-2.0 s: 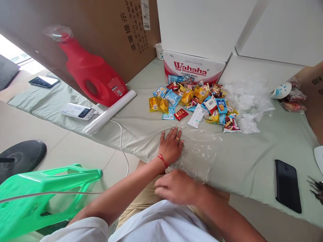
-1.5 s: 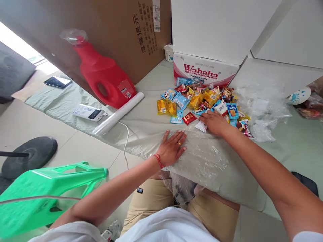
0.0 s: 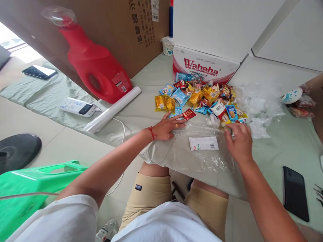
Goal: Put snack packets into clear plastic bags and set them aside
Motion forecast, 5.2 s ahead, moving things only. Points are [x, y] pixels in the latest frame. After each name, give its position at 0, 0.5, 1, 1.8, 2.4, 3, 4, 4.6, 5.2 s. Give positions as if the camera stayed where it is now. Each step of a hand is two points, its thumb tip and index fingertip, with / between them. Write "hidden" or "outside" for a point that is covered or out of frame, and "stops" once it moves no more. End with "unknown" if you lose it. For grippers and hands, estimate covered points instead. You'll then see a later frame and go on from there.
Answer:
clear plastic wrap sheet: [202, 149] [202, 150] [203, 150] [202, 149] [201, 150] [200, 149] [202, 152] [195, 143] [196, 139]
red and white snack packet: [219, 110] [219, 110] [219, 110] [223, 100] [208, 126] [203, 140] [205, 144] [200, 140] [198, 139]
left hand: [171, 135]/[188, 128] [167, 131]/[176, 122] [190, 131]/[190, 121] [190, 128]/[191, 118] [187, 123]/[186, 112] [186, 123]/[187, 123] [194, 155]/[196, 152] [180, 152]/[195, 140] [183, 135]/[180, 130]
right hand: [222, 132]/[220, 128] [164, 163]/[164, 150] [158, 163]/[156, 152] [224, 109]/[223, 95] [212, 136]/[205, 125] [211, 133]/[210, 118] [213, 168]/[206, 165] [206, 137]/[205, 138] [204, 138]/[201, 132]

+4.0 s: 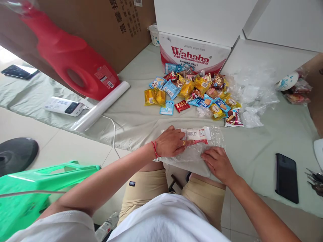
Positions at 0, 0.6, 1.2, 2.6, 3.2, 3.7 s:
clear plastic wrap sheet: [194, 145] [187, 136] [189, 132] [203, 137] [200, 137] [206, 138]
red and white snack packet: [197, 136] [191, 133] [191, 132] [198, 137] [197, 136] [205, 136]
left hand: [186, 148]/[189, 145] [172, 145]/[186, 133] [175, 129]/[173, 124] [194, 133]/[184, 127] [195, 135]/[188, 129] [203, 145]/[203, 146]
right hand: [206, 160]/[199, 157] [199, 129]/[197, 131] [196, 130]/[194, 125] [218, 131]/[218, 128] [211, 138]/[212, 132] [211, 145]/[203, 144]

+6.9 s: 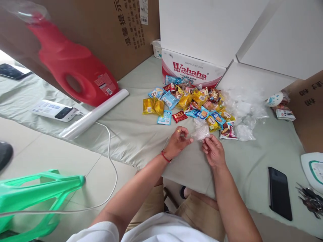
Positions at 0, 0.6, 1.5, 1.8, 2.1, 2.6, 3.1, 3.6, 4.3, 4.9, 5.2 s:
clear plastic wrap sheet: [200, 132] [200, 137] [191, 145] [194, 140] [196, 142] [195, 141] [197, 144] [204, 148] [210, 149] [208, 150] [201, 153]
left hand: [195, 140]/[191, 137] [193, 138]/[187, 132] [185, 128]/[184, 132] [196, 146]/[192, 134] [188, 132]/[186, 138] [180, 133]/[178, 139] [174, 132]/[172, 135] [208, 157]/[200, 162] [213, 158]/[207, 155] [197, 155]/[191, 153] [189, 155]/[185, 155]
right hand: [204, 139]/[204, 139] [207, 140]/[207, 143] [198, 146]/[198, 146] [198, 145]/[200, 146] [211, 149]/[212, 149] [203, 142]/[204, 143] [220, 149]/[222, 151] [220, 157]/[219, 157] [227, 176]/[230, 162] [232, 166]/[218, 167] [216, 171]/[215, 172]

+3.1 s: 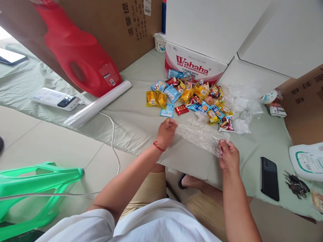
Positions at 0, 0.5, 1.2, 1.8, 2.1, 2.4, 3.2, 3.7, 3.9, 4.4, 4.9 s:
clear plastic wrap sheet: [199, 134] [206, 137] [211, 138] [209, 139] [203, 142] [214, 145] [218, 153] [221, 159] [217, 160] [219, 158] [215, 157]
left hand: [177, 123]/[176, 126] [211, 143]/[203, 149] [214, 145]/[208, 144] [200, 142]/[194, 142] [192, 144]/[187, 144] [199, 163]/[202, 156] [207, 150]/[204, 153] [208, 158]/[202, 150] [204, 159]/[201, 149] [199, 156]/[198, 146] [202, 151]/[196, 155]
right hand: [220, 139]/[221, 142] [220, 146]/[219, 147] [226, 161]/[229, 149] [231, 153]/[218, 155] [217, 157]/[215, 159] [211, 159]/[210, 163] [207, 160]/[208, 154] [209, 158]/[207, 159] [211, 157]/[210, 159] [204, 162]/[205, 164] [205, 158]/[204, 160]

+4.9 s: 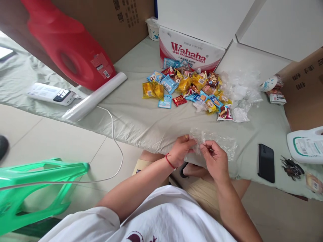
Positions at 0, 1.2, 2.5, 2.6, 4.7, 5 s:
clear plastic wrap sheet: [212, 143] [199, 136] [188, 135] [188, 137] [190, 141] [190, 141]
pink snack packet: [208, 89] [208, 89] [208, 89] [208, 89] [208, 89] [188, 128]
left hand: [199, 138]/[193, 143] [191, 128]/[185, 132] [172, 114]/[172, 117] [166, 113]/[166, 114] [180, 125]/[181, 113] [179, 122]/[181, 113]
right hand: [202, 145]/[202, 147] [214, 139]/[212, 138] [205, 128]/[205, 130] [207, 128]/[208, 131] unknown

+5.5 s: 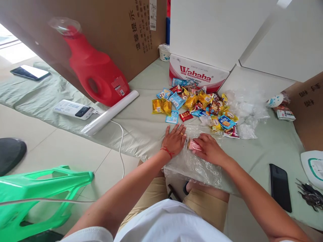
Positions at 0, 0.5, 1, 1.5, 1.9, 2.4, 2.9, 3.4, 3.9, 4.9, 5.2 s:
clear plastic wrap sheet: [196, 158] [195, 157] [195, 157] [195, 158] [194, 157] [190, 154] [196, 162] [200, 162] [198, 159] [185, 141] [190, 143]
yellow snack packet: [205, 99] [203, 96] [195, 140] [194, 142] [193, 143] [195, 144] [197, 146] [198, 147] [200, 148] [192, 143] [192, 144]
left hand: [185, 135]/[187, 127] [187, 136]/[187, 127] [185, 136]/[187, 127] [184, 134]/[185, 126] [191, 122]/[193, 118] [196, 125]/[195, 125] [195, 155]/[195, 154] [194, 157]/[200, 154] [192, 153]/[196, 153] [168, 132]/[168, 135] [185, 142]/[181, 126]
right hand: [195, 145]/[194, 139] [205, 95]/[209, 94] [201, 140]/[200, 136] [198, 149]/[192, 139] [199, 149]/[193, 140] [199, 148]/[197, 141] [201, 152]/[199, 145] [216, 157]/[208, 153] [201, 177]/[195, 174] [199, 139]/[195, 140] [198, 139]/[195, 141]

